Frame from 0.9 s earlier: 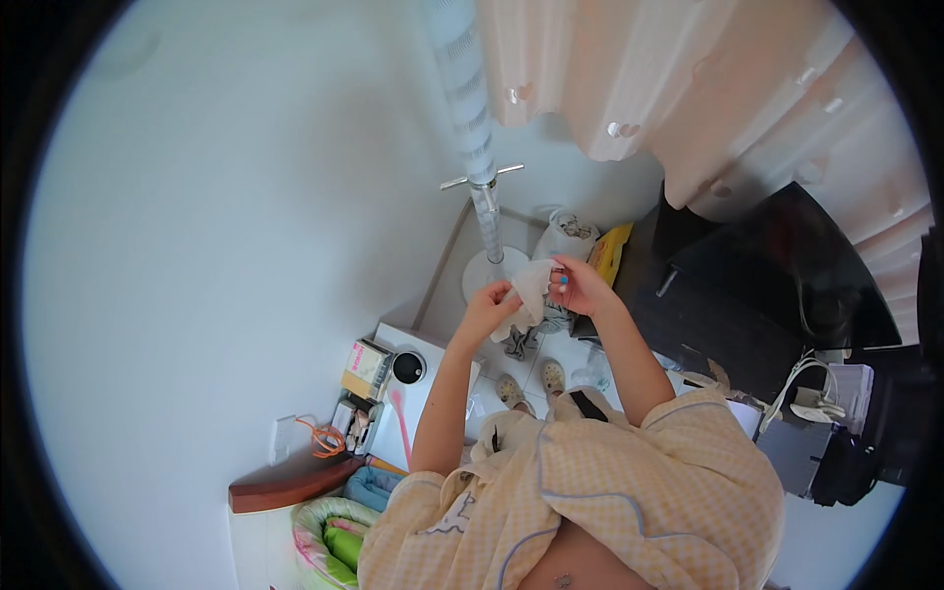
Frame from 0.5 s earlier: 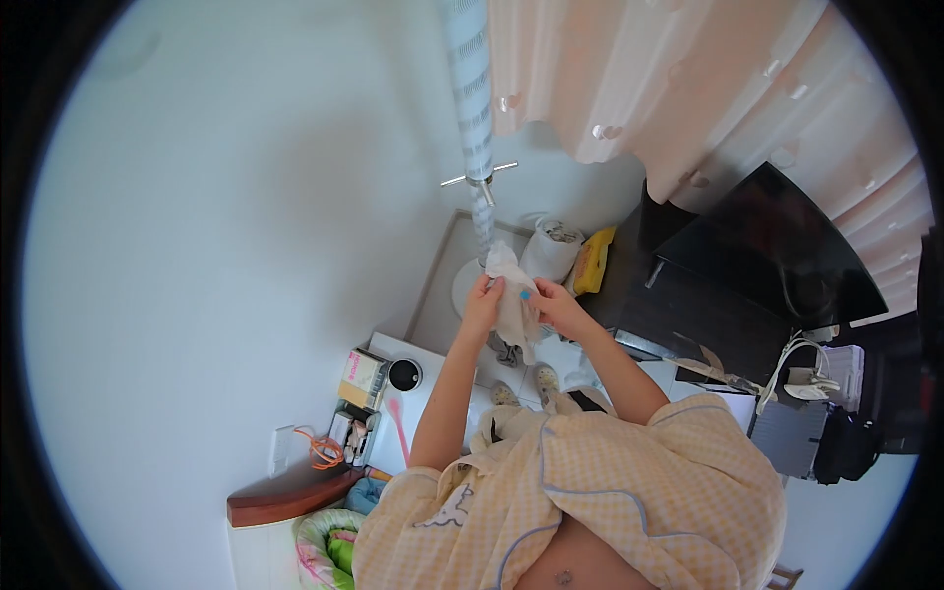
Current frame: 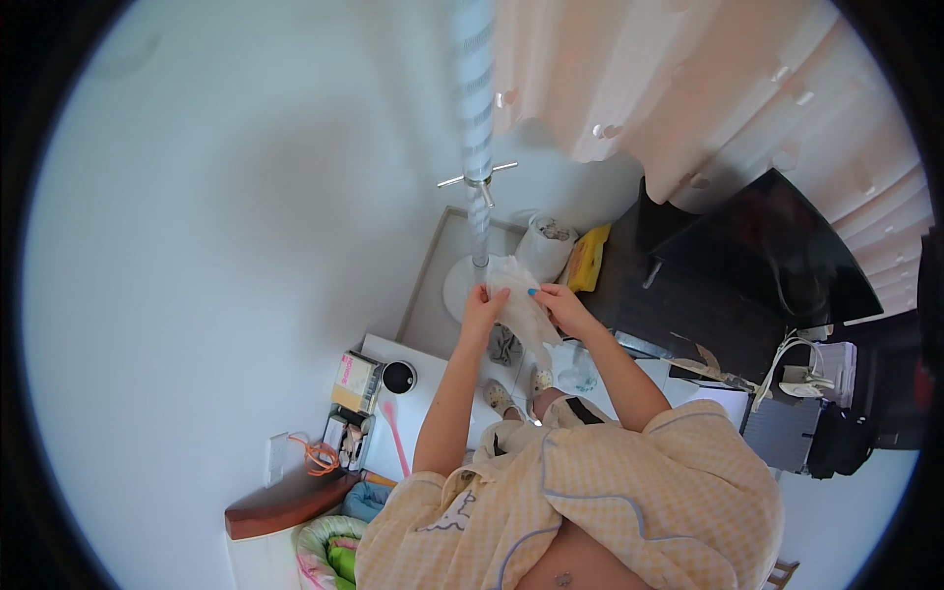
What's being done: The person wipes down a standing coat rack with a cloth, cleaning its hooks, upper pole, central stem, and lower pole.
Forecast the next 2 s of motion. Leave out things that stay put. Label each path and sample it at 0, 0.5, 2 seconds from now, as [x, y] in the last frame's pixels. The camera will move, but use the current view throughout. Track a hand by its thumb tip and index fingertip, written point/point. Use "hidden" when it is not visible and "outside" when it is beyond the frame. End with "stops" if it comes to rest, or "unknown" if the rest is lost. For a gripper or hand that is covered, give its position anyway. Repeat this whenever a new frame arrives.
white wiping cloth: [519, 302] [507, 265] [478, 188]
left hand: [501, 287]/[501, 287] [478, 267]/[480, 252] [477, 237]/[473, 216]
right hand: [536, 291]/[528, 295] [530, 254]/[528, 246] [462, 203]/[493, 182]

